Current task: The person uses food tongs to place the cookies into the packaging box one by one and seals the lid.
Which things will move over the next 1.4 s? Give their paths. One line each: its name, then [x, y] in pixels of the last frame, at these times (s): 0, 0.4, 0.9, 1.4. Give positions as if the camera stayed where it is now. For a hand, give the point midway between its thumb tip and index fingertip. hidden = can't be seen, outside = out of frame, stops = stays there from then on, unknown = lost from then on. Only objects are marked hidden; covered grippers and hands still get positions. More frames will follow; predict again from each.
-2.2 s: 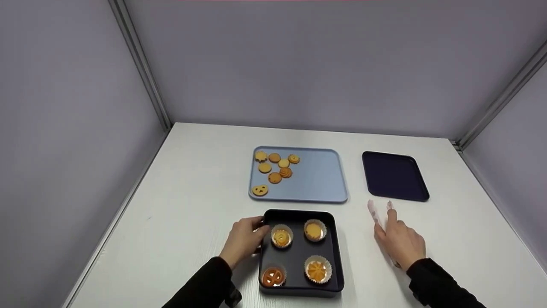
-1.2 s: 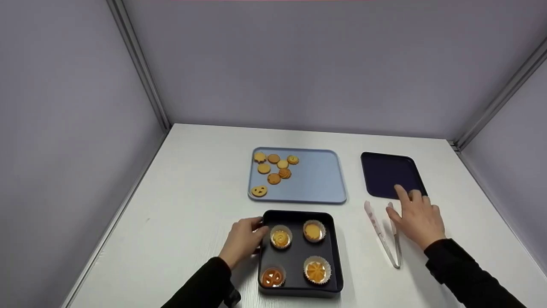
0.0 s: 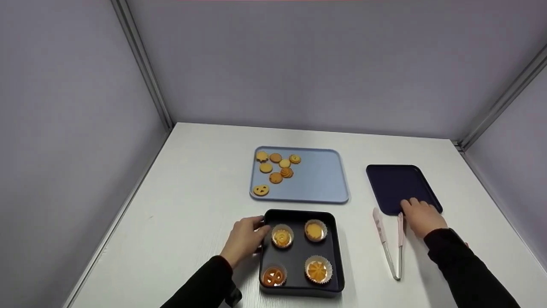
dark blue square lid: [403, 189] [409, 187] [416, 178] [412, 157]
right hand: [404, 212] [408, 204] [416, 182] [422, 159]

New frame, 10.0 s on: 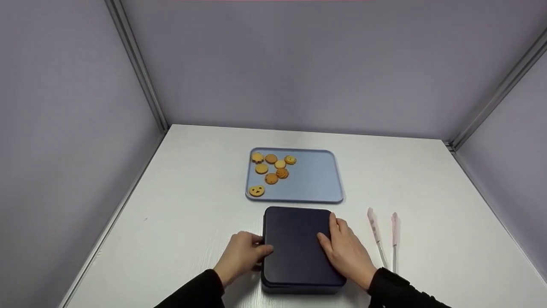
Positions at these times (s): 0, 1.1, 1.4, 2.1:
left hand: [272, 249] [292, 238] [292, 237] [271, 220]
right hand: [324, 223] [313, 238] [312, 238] [325, 223]

